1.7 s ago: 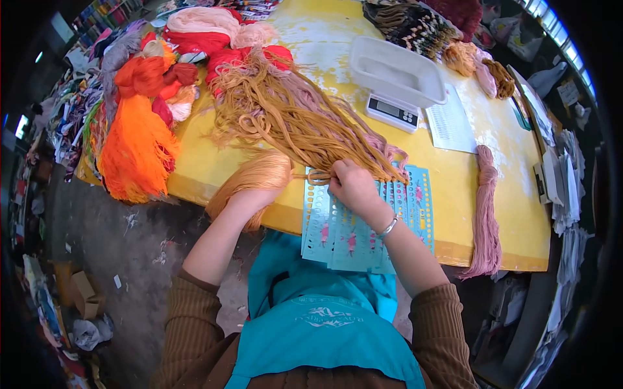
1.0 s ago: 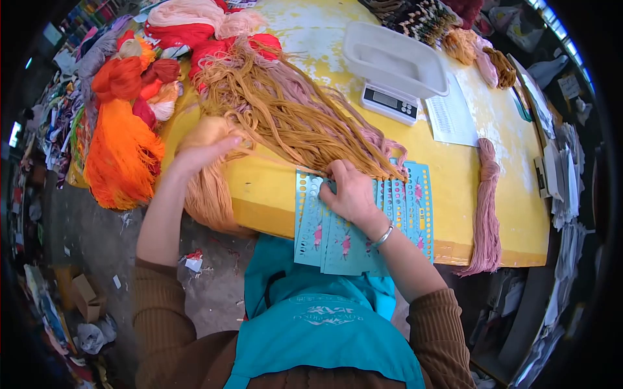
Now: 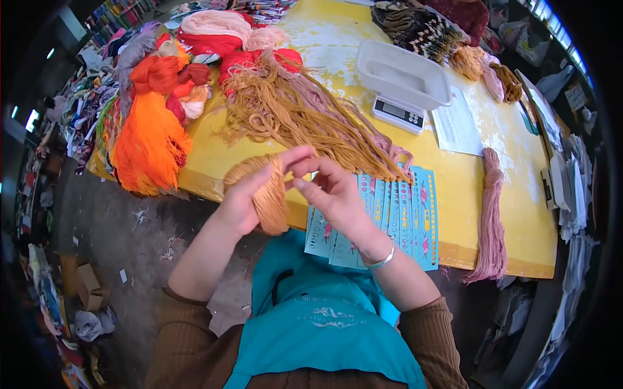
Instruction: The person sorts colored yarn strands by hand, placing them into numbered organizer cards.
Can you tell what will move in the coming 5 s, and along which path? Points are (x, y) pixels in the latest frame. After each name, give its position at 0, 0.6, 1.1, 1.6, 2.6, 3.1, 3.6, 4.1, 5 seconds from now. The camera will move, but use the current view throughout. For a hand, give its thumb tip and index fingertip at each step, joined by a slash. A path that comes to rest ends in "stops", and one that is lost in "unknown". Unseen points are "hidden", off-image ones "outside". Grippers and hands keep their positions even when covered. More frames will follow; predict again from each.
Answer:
light orange yarn skein: (265, 187) (279, 201) (282, 202) (282, 201) (282, 199) (289, 204) (283, 200) (281, 196) (287, 198)
left hand: (268, 161)/(304, 148) (313, 199)/(323, 180) (315, 201)/(323, 180) (318, 196)/(321, 175) (314, 194)/(319, 175) (297, 177)/(324, 172) (303, 183)/(320, 174) (314, 191)/(319, 172) (308, 176)/(328, 170)
right hand: (301, 184)/(300, 175) (332, 196)/(331, 199) (340, 195)/(338, 198) (333, 198)/(331, 201) (331, 195)/(330, 199) (337, 187)/(330, 188) (328, 192)/(328, 194) (328, 193)/(327, 196) (332, 187)/(329, 195)

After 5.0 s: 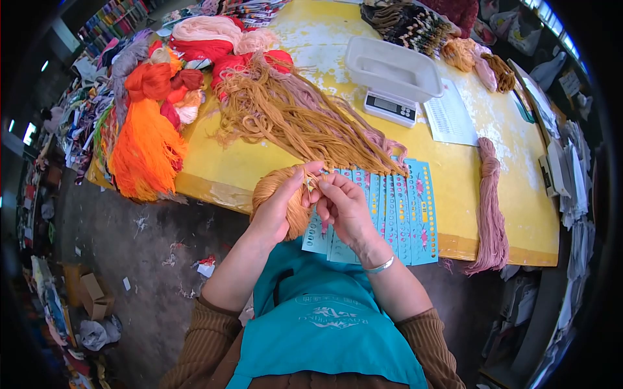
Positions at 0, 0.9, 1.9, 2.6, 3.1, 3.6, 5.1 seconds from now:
light orange yarn skein: (280, 194) (245, 205) (134, 223) (298, 178) (293, 178) (303, 185) (304, 181)
thin bunch of light orange strands: hidden (289, 197) (512, 187) (426, 174) stops
left hand: (299, 172)/(319, 166) (260, 200)/(272, 193) (110, 196)/(121, 164) (342, 174)/(337, 179) (334, 163)/(334, 168) (343, 177)/(343, 172) (345, 167)/(342, 179)
right hand: (324, 182)/(321, 190) (311, 203)/(313, 201) (551, 128)/(549, 117) (344, 188)/(339, 161) (354, 168)/(355, 166) (354, 173)/(356, 171) (345, 166)/(352, 166)

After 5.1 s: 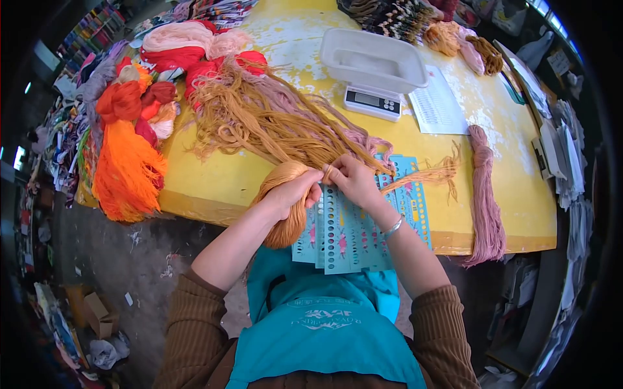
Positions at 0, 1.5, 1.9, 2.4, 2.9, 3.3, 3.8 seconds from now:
light orange yarn skein: (284, 193) (253, 190) (232, 183) (200, 153) (242, 205) (261, 221) (263, 218)
thin bunch of light orange strands: (417, 176) (304, 177) (291, 172) (265, 143) hidden hidden hidden
left hand: (326, 174)/(324, 186) (288, 181)/(279, 173) (259, 157)/(259, 153) (199, 78)/(205, 79) (242, 174)/(285, 157) (265, 200)/(299, 191) (284, 209)/(304, 192)
right hand: (327, 171)/(334, 170) (334, 182)/(335, 178) (328, 184)/(333, 177) (323, 187)/(333, 173) (294, 197)/(293, 191) (315, 202)/(316, 202) (323, 201)/(324, 201)

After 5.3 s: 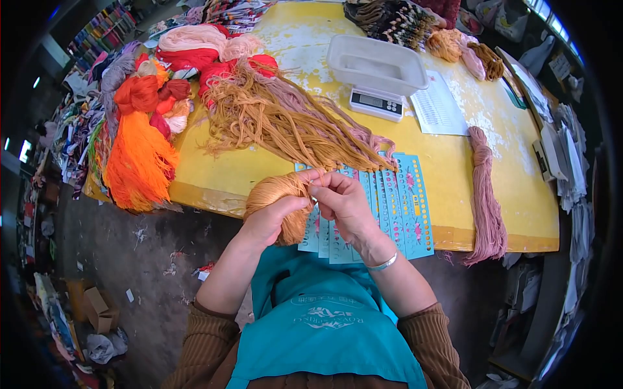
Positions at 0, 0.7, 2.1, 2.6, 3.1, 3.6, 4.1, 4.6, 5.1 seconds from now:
left hand: (304, 200)/(316, 177) (304, 188)/(313, 174) (293, 172)/(322, 167) (305, 181)/(314, 169) (305, 182)/(313, 168) (302, 182)/(314, 172) (297, 173)/(313, 168) (300, 177)/(316, 169) (300, 181)/(312, 169)
right hand: (312, 189)/(315, 190) (320, 187)/(324, 188) (318, 186)/(318, 186) (318, 186)/(318, 190) (320, 185)/(322, 188) (323, 181)/(323, 183) (313, 184)/(317, 185) (311, 184)/(316, 186) (316, 183)/(320, 185)

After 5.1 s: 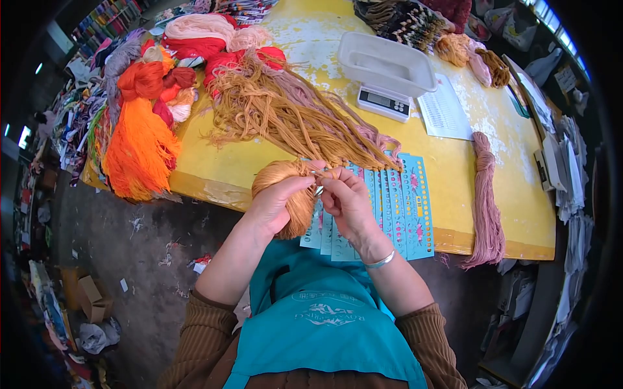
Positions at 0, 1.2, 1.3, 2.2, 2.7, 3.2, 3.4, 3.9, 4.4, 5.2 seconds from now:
light orange yarn skein: (284, 190) (144, 221) (142, 223) (303, 179) (305, 182) (310, 180) (311, 179) (295, 179) (309, 179) (233, 181)
thin bunch of light orange strands: hidden (509, 175) (503, 179) (432, 166) (429, 167) (432, 166) (432, 166) (433, 168) (433, 167) (285, 144)
left hand: (308, 177)/(320, 165) (100, 196)/(103, 192) (125, 181)/(133, 163) (348, 167)/(346, 172) (345, 169)/(346, 171) (350, 167)/(351, 169) (352, 167)/(353, 170) (332, 163)/(331, 165) (351, 163)/(351, 177) (218, 129)/(220, 135)
right hand: (324, 180)/(328, 181) (566, 143)/(564, 137) (539, 133)/(537, 123) (356, 176)/(354, 168) (359, 169)/(359, 167) (357, 167)/(357, 166) (358, 165)/(357, 165) (355, 170)/(356, 170) (351, 162)/(356, 163) (348, 159)/(353, 164)

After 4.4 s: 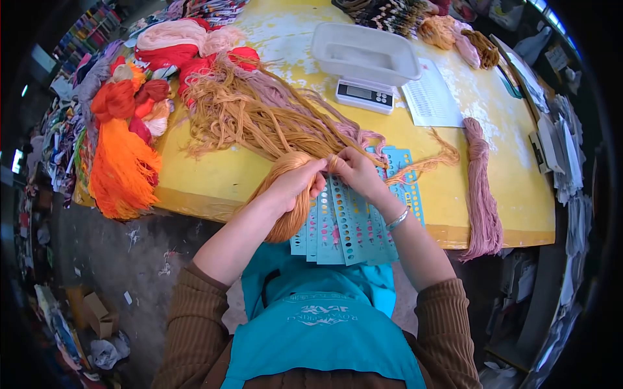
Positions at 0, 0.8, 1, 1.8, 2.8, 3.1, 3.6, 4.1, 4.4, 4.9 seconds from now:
light orange yarn skein: (287, 187) (209, 197) (218, 195) (260, 183) (189, 141) (218, 189) (242, 213) (248, 207) stops
thin bunch of light orange strands: (421, 163) (258, 153) (269, 178) (315, 173) (260, 134) hidden hidden hidden hidden hidden
left hand: (329, 166)/(332, 181) (189, 145)/(190, 152) (211, 152)/(218, 150) (296, 172)/(286, 170) (167, 71)/(191, 63) (203, 153)/(257, 127) (257, 192)/(286, 178) (285, 195)/(289, 172) stops
right hand: (331, 164)/(337, 164) (327, 161)/(334, 165) (332, 173)/(336, 166) (338, 171)/(339, 167) (328, 177)/(335, 168) (292, 176)/(294, 171) (293, 197)/(291, 200) (295, 201)/(294, 203) (303, 193)/(299, 199) (303, 194)/(298, 199)

